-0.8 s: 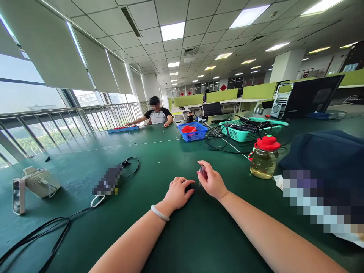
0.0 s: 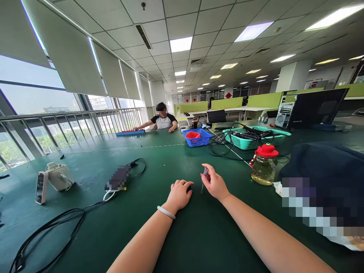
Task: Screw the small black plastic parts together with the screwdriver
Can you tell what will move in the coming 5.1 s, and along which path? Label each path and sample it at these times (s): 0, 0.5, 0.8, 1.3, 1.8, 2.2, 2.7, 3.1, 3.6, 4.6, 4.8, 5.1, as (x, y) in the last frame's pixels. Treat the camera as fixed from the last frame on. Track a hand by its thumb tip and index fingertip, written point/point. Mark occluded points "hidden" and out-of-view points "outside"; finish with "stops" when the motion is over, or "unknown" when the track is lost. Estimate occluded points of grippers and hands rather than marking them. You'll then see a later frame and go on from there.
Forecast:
black plastic block housing: (189, 189) (159, 197) (140, 202) (104, 211) (108, 210) stops
black plastic piece with metal contacts: hidden hidden hidden (94, 219) (103, 198) (101, 202) hidden hidden hidden hidden hidden (94, 211)
left hand: (191, 191)/(193, 183) (148, 215)/(156, 205) (111, 213)/(117, 204) (97, 215)/(100, 206) (99, 195)/(104, 195) (105, 199)/(108, 195) (104, 203)/(106, 201) (104, 203)/(105, 202) (103, 203)/(106, 201) (110, 203)/(112, 201) (92, 200)/(89, 197) (99, 209)/(93, 209)

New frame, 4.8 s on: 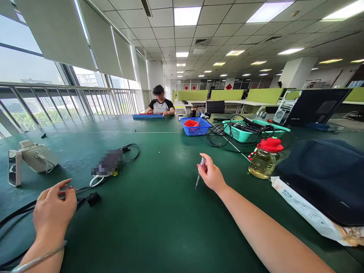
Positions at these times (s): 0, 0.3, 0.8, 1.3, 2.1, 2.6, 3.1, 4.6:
black plastic block housing: (94, 199) (94, 199) (94, 199) hidden hidden hidden hidden (125, 186)
left hand: (74, 186)/(72, 182) (84, 195)/(78, 194) (79, 191)/(76, 195) (102, 192)/(104, 184) (100, 193)/(102, 191) (101, 195)/(106, 193) (102, 194)/(108, 184) (127, 188)/(129, 178)

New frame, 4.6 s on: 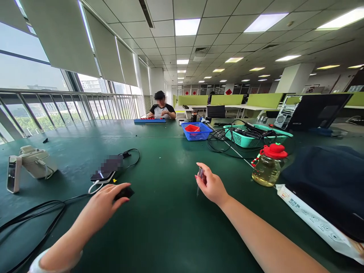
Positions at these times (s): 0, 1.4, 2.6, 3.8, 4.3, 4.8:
small metal screwdriver: (200, 178) (201, 180) (193, 193) (191, 197) stops
black plastic block housing: (125, 193) (185, 181) stops
left hand: (128, 195)/(129, 184) (187, 186)/(184, 178) (182, 181)/(184, 177) (182, 182)/(183, 177) (183, 181)/(184, 176) (182, 182)/(185, 173)
right hand: (198, 176)/(196, 165) (196, 178)/(199, 185) (186, 199)/(192, 199) (186, 206)/(188, 199) (186, 199)/(191, 200) (187, 201)/(190, 202)

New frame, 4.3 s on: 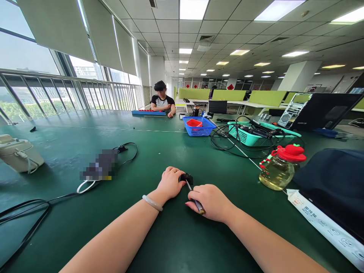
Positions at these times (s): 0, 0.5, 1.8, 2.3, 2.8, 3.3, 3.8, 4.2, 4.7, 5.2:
right hand: (188, 203)/(194, 204) (189, 205)/(192, 206) (191, 199)/(191, 200) (190, 202)/(190, 205) (188, 200)/(191, 200) (187, 205)/(186, 202) (187, 202)/(187, 198) stops

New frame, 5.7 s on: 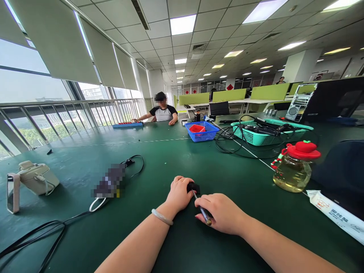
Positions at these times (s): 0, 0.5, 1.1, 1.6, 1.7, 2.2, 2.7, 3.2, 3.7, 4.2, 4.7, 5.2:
right hand: (198, 215)/(197, 209) (199, 215)/(198, 210) (199, 209)/(199, 206) (203, 209)/(201, 210) (201, 214)/(201, 212) (197, 209)/(200, 209) (200, 214)/(201, 214) (199, 211)/(202, 213) (200, 208)/(202, 212) stops

